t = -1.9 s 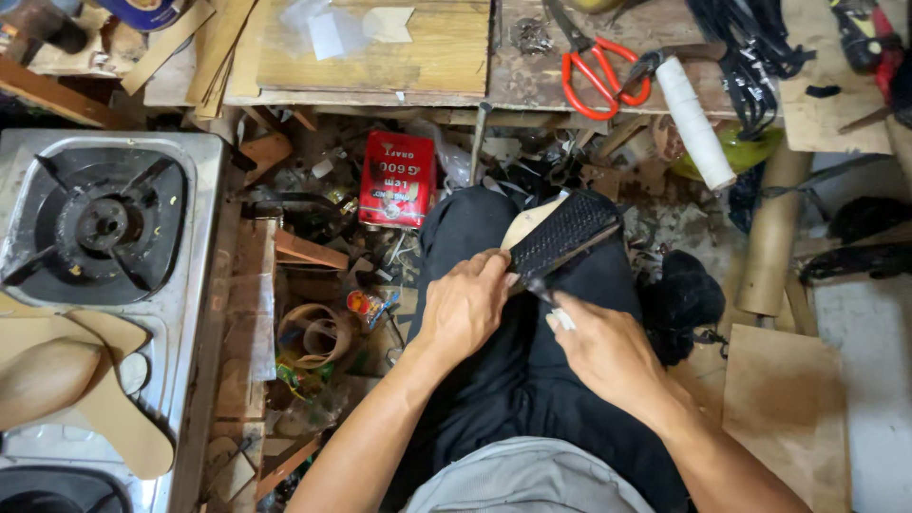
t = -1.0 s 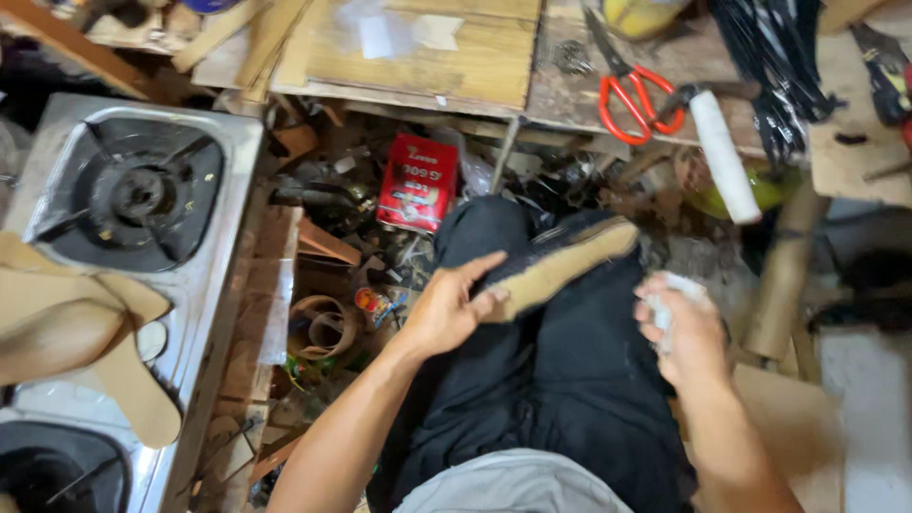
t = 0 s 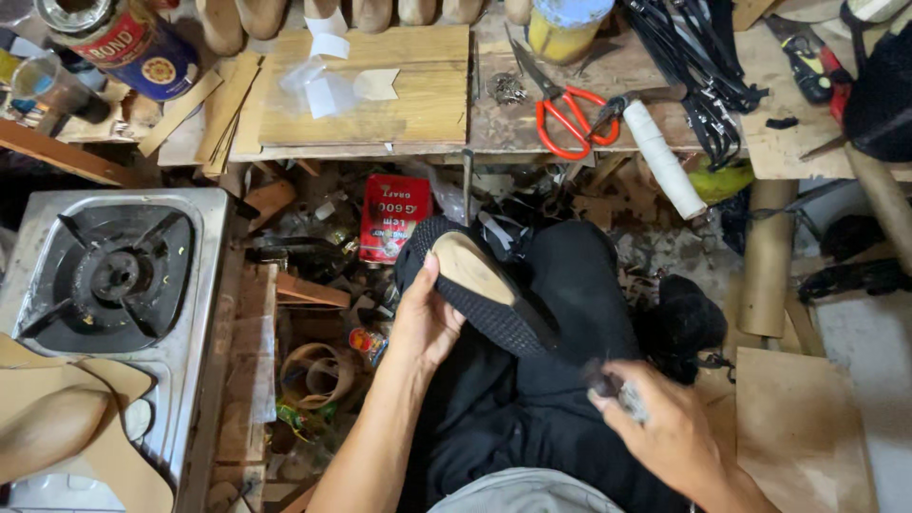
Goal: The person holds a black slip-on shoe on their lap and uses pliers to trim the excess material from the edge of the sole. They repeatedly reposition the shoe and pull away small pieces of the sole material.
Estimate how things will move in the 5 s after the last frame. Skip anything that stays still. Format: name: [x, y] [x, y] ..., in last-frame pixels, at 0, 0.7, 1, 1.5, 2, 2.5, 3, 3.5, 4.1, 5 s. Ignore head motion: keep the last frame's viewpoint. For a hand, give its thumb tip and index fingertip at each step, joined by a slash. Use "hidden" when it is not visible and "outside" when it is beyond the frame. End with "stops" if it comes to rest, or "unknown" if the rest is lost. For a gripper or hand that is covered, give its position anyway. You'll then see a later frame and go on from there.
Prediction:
black woven slip-on shoe on a wooden last: [477, 289] [533, 363] [541, 362] [557, 322] [554, 336] [548, 334] [527, 318] [511, 317] [497, 328] [497, 331]
pincer pliers with white-wrapped handles: [621, 392] [639, 508] [639, 508] [639, 508] [639, 508] [671, 410] [601, 299] [504, 261] [491, 266] [485, 274]
left hand: [428, 258]/[458, 250] [479, 311]/[514, 312] [481, 309]/[513, 306] [481, 309]/[508, 296] [531, 315]/[518, 273] [553, 304]/[539, 273] [543, 294]/[522, 241] [529, 303]/[514, 243] [519, 286]/[524, 249] [523, 288]/[523, 249]
right hand: [594, 399]/[608, 364] [578, 404]/[578, 399] [599, 405]/[587, 407] [601, 386]/[628, 366] [621, 411]/[615, 378] [638, 453]/[629, 407] [610, 359]/[586, 326] [583, 319]/[556, 279] [562, 326]/[553, 289] [548, 323]/[549, 290]

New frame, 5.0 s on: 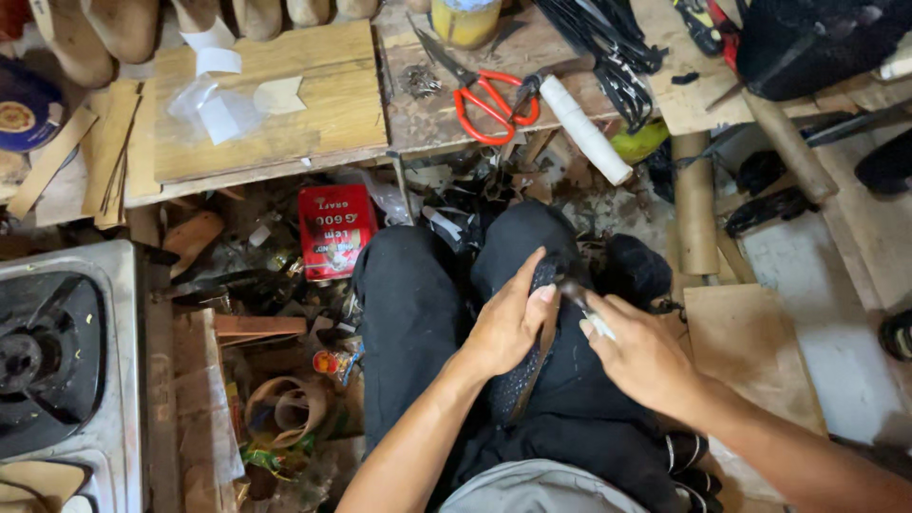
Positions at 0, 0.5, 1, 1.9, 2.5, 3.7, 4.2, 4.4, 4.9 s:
black woven slip-on shoe on a wooden last: [530, 345] [533, 336] [546, 335] [547, 327] [566, 338] [524, 324] [499, 295] [477, 286] [466, 326]
pincer pliers with white-wrapped handles: [590, 313] [580, 304] [594, 301] [570, 313] [590, 323] [543, 403] [546, 422] stops
hammer with white-wrapped handle: [577, 121] [577, 121] [577, 121] [577, 121] [577, 121] [577, 121] [567, 90] [596, 69] [631, 304]
left hand: [551, 292]/[538, 247] [546, 278]/[543, 243] [570, 276]/[552, 238] [562, 262]/[558, 240] [578, 288]/[570, 251] [504, 265]/[515, 247] [473, 185]/[516, 200] [431, 174]/[496, 193] [417, 217]/[482, 228]
right hand: [584, 324]/[577, 288] [585, 322]/[578, 271] [618, 316]/[602, 265] [588, 316]/[594, 266] [620, 319]/[611, 288] [569, 402]/[571, 350] [547, 82]/[559, 25] [561, 81]/[585, 9] [545, 297]/[543, 300]

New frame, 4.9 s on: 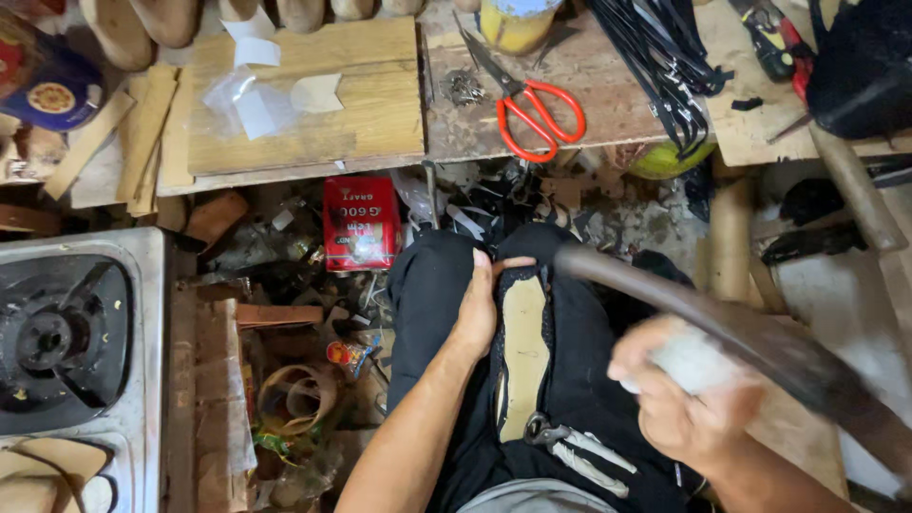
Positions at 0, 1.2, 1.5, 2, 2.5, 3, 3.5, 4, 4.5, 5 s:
black woven slip-on shoe on a wooden last: [522, 353] [484, 416] [478, 443] [454, 391] [449, 410] [442, 429] [428, 425] [362, 400] [298, 374] [277, 416]
pincer pliers with white-wrapped handles: [576, 449] [576, 449] [576, 449] [527, 440] [607, 424] [525, 408] [521, 383] [487, 329] [428, 298] [456, 339]
hammer with white-wrapped handle: [705, 349] [588, 181] [574, 136] [479, 157] stops
left hand: [480, 234]/[545, 249] [437, 290]/[510, 284] [434, 323]/[498, 309] [464, 317]/[448, 297] [451, 369]/[453, 328] [448, 421]/[445, 374] [435, 431]/[429, 388] [373, 406]/[356, 365] [267, 370]/[291, 331] [276, 416]/[276, 372]
right hand: [627, 343]/[620, 344] [525, 256]/[560, 200] [528, 215]/[535, 156] [499, 484]/[496, 448] [589, 472]/[562, 459] [497, 471]/[481, 451] [476, 459]/[468, 439] [415, 425]/[404, 388] [348, 386]/[322, 349] [336, 436]/[330, 417]

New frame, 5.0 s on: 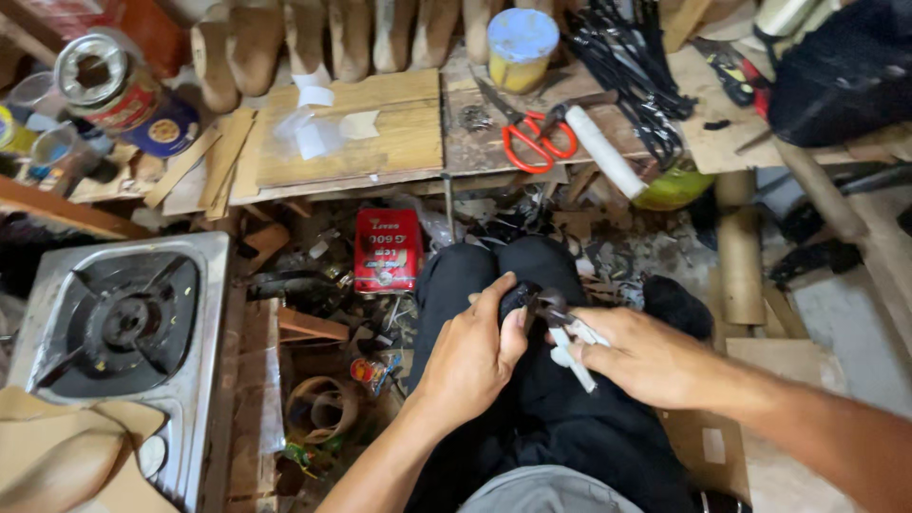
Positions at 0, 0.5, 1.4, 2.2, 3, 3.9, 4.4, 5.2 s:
black woven slip-on shoe on a wooden last: [516, 316] [499, 323] [491, 330] [492, 341] [480, 348] [477, 355] [476, 342] [470, 354]
pincer pliers with white-wrapped handles: [570, 338] [539, 320] [520, 331] [509, 364] [508, 403] [516, 436] [519, 410] [523, 423]
left hand: [522, 311]/[509, 272] [499, 320]/[502, 283] [480, 323]/[485, 293] [475, 339]/[474, 305] [471, 370]/[469, 337] [467, 405]/[464, 365] [466, 382]/[465, 347] [458, 408]/[458, 369]
right hand: [569, 351]/[550, 338] [551, 342]/[529, 291] [524, 348]/[512, 297] [515, 381]/[503, 329] [510, 415]/[502, 364] [513, 449]/[509, 454] [512, 425]/[509, 417] [508, 434]/[508, 444]

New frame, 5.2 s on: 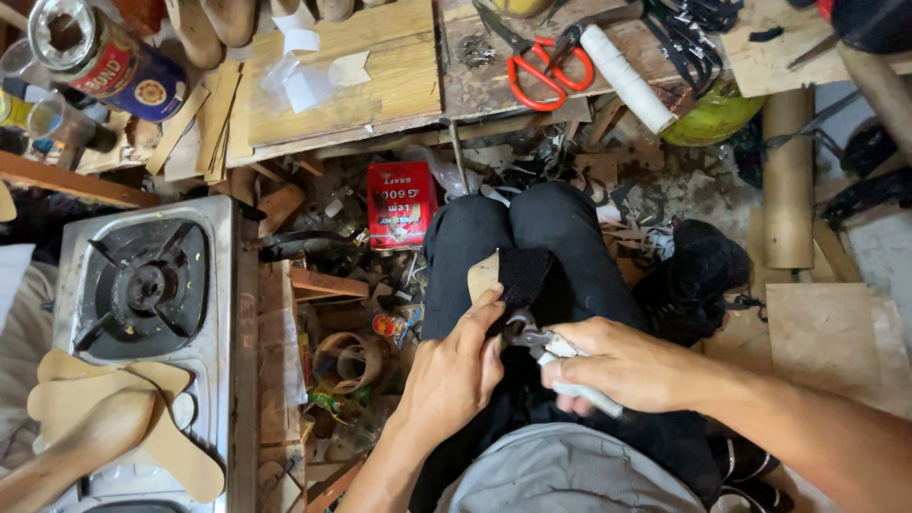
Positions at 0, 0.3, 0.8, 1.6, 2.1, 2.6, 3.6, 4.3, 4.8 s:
black woven slip-on shoe on a wooden last: [506, 291] [505, 286] [497, 287] [469, 278] [496, 243] [494, 244] [476, 244] [470, 252] [464, 257]
pincer pliers with white-wrapped handles: [560, 362] [545, 343] [551, 326] [510, 376] stops
hammer with white-wrapped handle: [617, 71] [617, 71] [617, 71] [617, 71] [594, 60] [688, 264] [649, 252] [642, 259] [546, 90]
left hand: [495, 345]/[493, 306] [487, 328]/[486, 292] [466, 307]/[468, 281] [445, 222]/[452, 218] [525, 142]/[526, 145] [511, 154]/[518, 157] [453, 132]/[499, 156] [449, 139]/[494, 160] [435, 139]/[486, 153]
right hand: [548, 370]/[548, 380] [540, 362]/[540, 349] [539, 345]/[527, 324] [516, 257]/[514, 235] [525, 13]/outside [588, 239]/[608, 211] [537, 220]/[554, 203] [548, 237]/[559, 228] [467, 72]/[473, 16]

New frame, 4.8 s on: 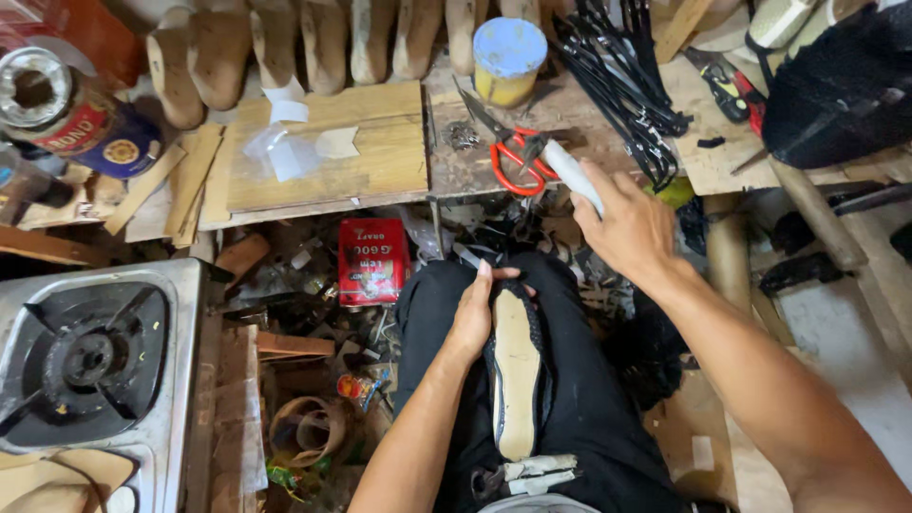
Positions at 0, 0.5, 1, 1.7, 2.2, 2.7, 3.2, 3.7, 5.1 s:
black woven slip-on shoe on a wooden last: [516, 368] [480, 389] [463, 349] [531, 379] [519, 399] [551, 426] [537, 426] [529, 429] [521, 430]
pincer pliers with white-wrapped handles: [527, 476] [518, 478] [598, 471] hidden hidden outside stops
left hand: [487, 233]/[537, 248] [431, 305]/[481, 314] [403, 266]/[466, 278] [454, 280]/[506, 256] [445, 282]/[495, 277] [509, 402]/[519, 334] [541, 479]/[528, 369] [540, 465]/[529, 381] [507, 366]/[516, 364]
right hand: [545, 174]/[556, 117] [530, 486]/[513, 432] [607, 480]/[584, 458] [548, 459]/[580, 397] [558, 490]/[619, 459] [560, 481]/[567, 387] [544, 480]/[538, 383] [540, 465]/[539, 389] [583, 484]/[591, 450]

